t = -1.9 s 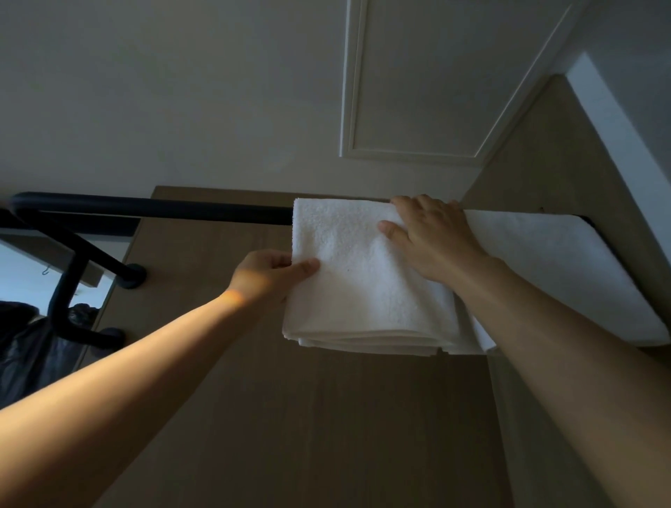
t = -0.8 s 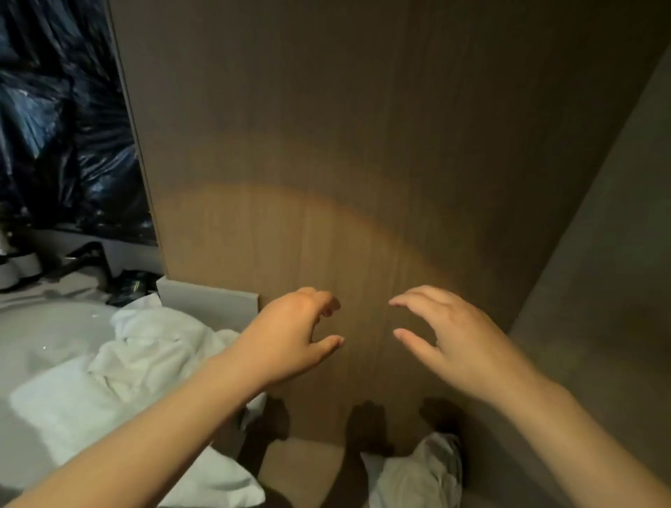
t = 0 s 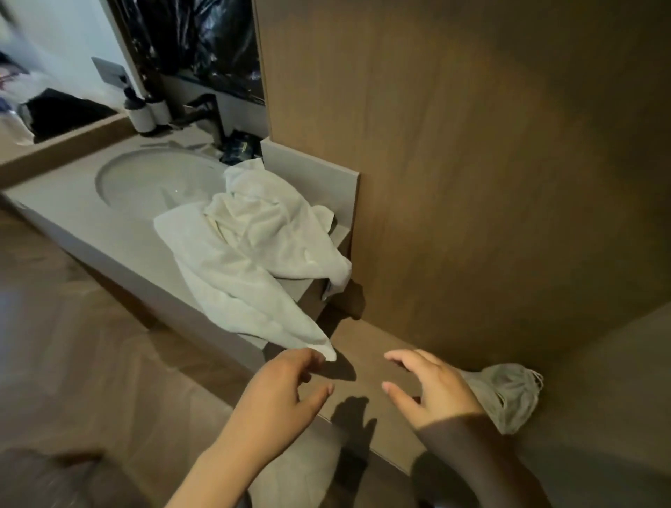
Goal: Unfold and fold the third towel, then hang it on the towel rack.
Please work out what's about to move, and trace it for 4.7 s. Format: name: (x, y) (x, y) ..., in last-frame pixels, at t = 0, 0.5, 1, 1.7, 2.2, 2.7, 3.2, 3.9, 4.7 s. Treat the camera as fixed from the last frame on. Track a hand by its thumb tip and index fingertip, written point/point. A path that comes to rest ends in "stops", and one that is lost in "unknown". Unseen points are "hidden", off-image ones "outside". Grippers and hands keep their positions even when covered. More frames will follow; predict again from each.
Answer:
white hand towel: (270, 218) (270, 218) (270, 218) (270, 218) (270, 218) (270, 218) (258, 210) (230, 127) (244, 187)
left hand: (339, 381)/(334, 353) (166, 331)/(168, 318) (128, 279)/(135, 265) (198, 202)/(202, 196) (232, 187)/(238, 179) (249, 191)/(255, 179) (249, 161)/(240, 169) (223, 49)/(225, 66) (246, 132)/(250, 129)
right hand: (379, 376)/(377, 344) (234, 322)/(238, 298) (208, 271)/(213, 257) (257, 210)/(263, 203) (276, 207)/(289, 203) (262, 213)/(287, 201) (288, 202)/(278, 203) (279, 64)/(278, 79) (258, 160)/(266, 165)

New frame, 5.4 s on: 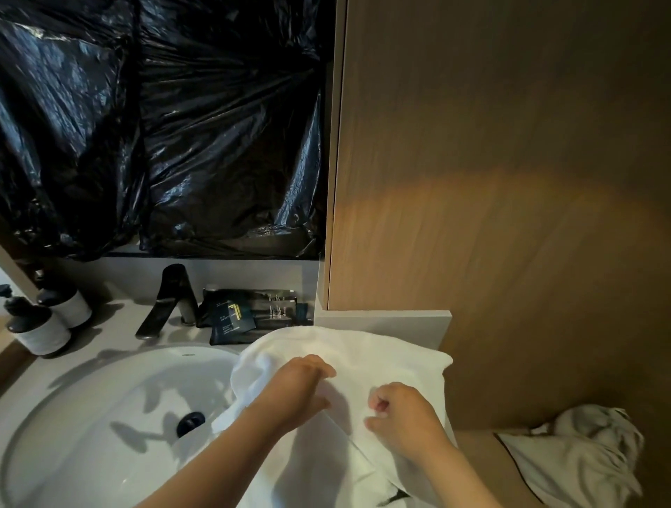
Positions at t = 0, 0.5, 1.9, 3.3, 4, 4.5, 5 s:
white hand towel: (346, 403) (344, 414) (342, 373) (373, 377) (378, 378) (363, 393) (369, 378)
left hand: (333, 393)/(338, 363) (324, 392)/(331, 384) (333, 273)/(308, 298) (371, 300)/(374, 299) (339, 302)/(333, 315) (391, 300)/(391, 307) (354, 303)/(349, 314)
right hand: (365, 421)/(370, 414) (360, 416)/(367, 407) (458, 258)/(466, 288) (427, 286)/(417, 305) (500, 304)/(488, 303) (394, 320)/(388, 289) (426, 309)/(433, 267)

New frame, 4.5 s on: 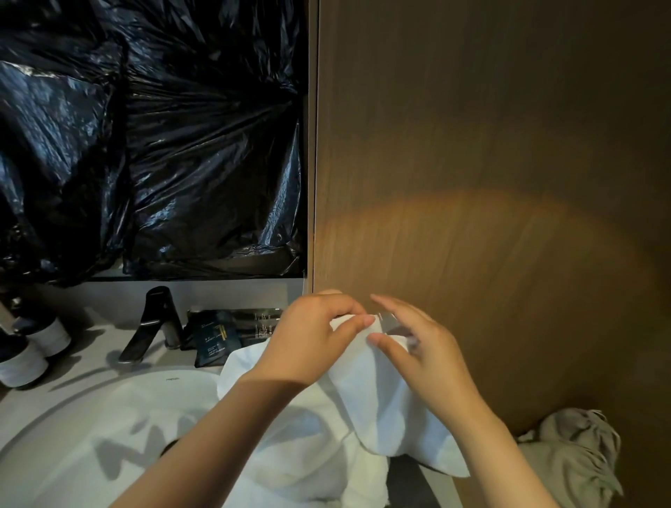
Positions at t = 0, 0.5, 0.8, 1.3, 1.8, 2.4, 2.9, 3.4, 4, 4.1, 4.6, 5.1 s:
white hand towel: (346, 403) (351, 388) (351, 397) (345, 381) (350, 379) (342, 383) (340, 373) (333, 398) (327, 402) (326, 403) (331, 401) (317, 364)
left hand: (369, 313)/(370, 319) (335, 317)/(331, 327) (360, 311)/(362, 318) (330, 310)/(329, 320) (322, 311)/(320, 317) (326, 305)/(320, 315) (311, 286)/(305, 311) (309, 325)/(316, 322) (326, 313)/(332, 304) (328, 316)/(335, 308) (327, 320)/(335, 305) (301, 247)/(317, 234)
right hand: (372, 332)/(366, 302) (403, 320)/(407, 280) (369, 321)/(362, 312) (396, 315)/(396, 277) (422, 289)/(415, 286) (407, 292)/(398, 299) (410, 290)/(406, 273) (386, 322)/(383, 324) (342, 318)/(346, 322) (345, 317)/(347, 319) (343, 319)/(345, 317) (351, 288)/(346, 304)

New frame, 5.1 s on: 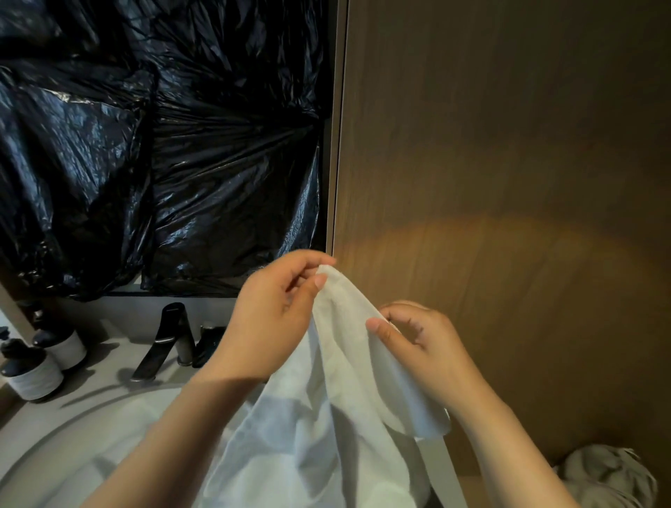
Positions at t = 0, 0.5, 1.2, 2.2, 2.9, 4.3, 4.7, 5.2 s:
white hand towel: (335, 398) (324, 366) (354, 342) (350, 372) (367, 347) (353, 382) (365, 393) (368, 398)
left hand: (321, 275)/(338, 262) (301, 228)/(313, 213) (267, 217)/(277, 205) (298, 237)/(308, 226) (275, 235)/(283, 225) (352, 289)/(342, 283) (365, 337)/(361, 322) (367, 360)/(367, 372)
right hand: (371, 317)/(365, 333) (384, 348)/(386, 368) (448, 291)/(439, 299) (443, 431)/(435, 420) (519, 348)/(506, 354) (404, 302)/(397, 282) (396, 327)/(389, 337) (407, 325)/(397, 327)

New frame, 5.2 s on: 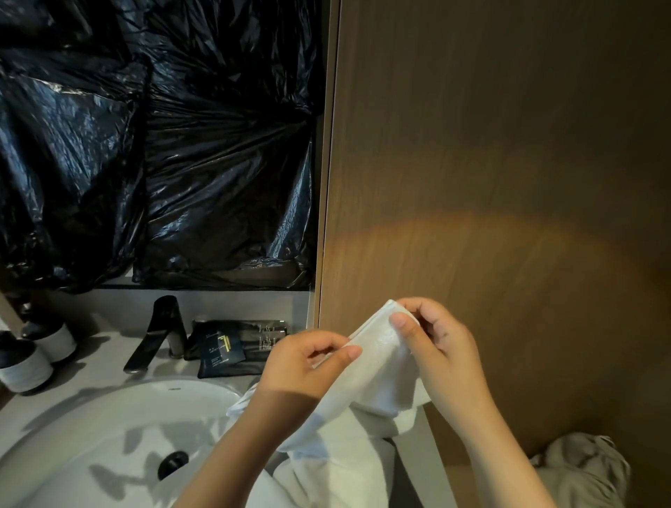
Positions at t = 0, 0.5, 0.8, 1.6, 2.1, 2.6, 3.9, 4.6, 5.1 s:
white hand towel: (356, 382) (378, 366) (395, 347) (422, 341) (418, 347) (421, 338) (376, 337) (385, 393) (376, 381)
left hand: (356, 348)/(356, 359) (339, 360)/(344, 369) (328, 354)/(327, 365) (297, 333)/(306, 338) (278, 347)/(283, 343) (275, 319)/(285, 321) (259, 253)/(259, 248) (265, 363)/(263, 358) (256, 320)/(262, 310)
right hand: (393, 313)/(385, 316) (443, 278)/(432, 271) (469, 233)/(458, 232) (500, 182)/(491, 189) (507, 192)/(497, 198) (526, 178)/(515, 184) (531, 246)/(523, 250) (494, 316)/(492, 320) (498, 309)/(496, 312)

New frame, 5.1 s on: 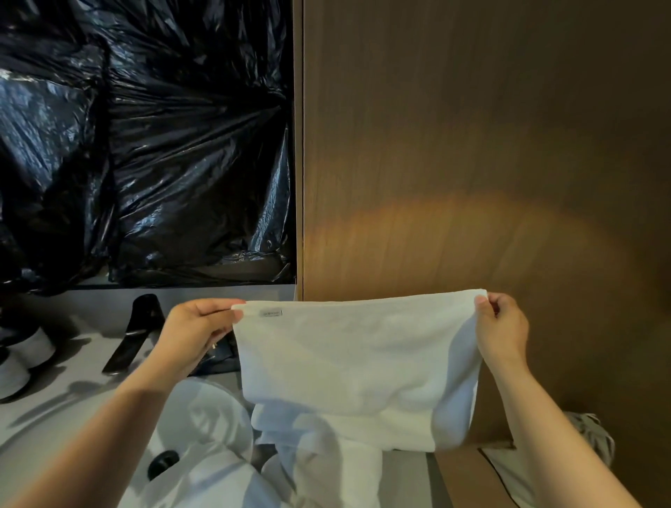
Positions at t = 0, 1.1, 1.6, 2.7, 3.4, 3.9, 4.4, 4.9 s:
white hand towel: (362, 372) (351, 402) (352, 400) (406, 376) (410, 325) (399, 280) (367, 306) (369, 310)
left hand: (237, 316)/(242, 305) (340, 339)/(334, 306) (332, 366)/(336, 370) (323, 378)/(320, 387) (277, 296)/(277, 297) (250, 176)/(251, 177) (233, 180)/(232, 179) (247, 190)/(243, 190)
right hand: (483, 294)/(481, 298) (367, 345)/(358, 329) (368, 352)/(361, 370) (469, 283)/(459, 304) (552, 208)/(532, 219) (600, 168)/(571, 179) (555, 194)/(529, 224) (552, 201)/(533, 224)

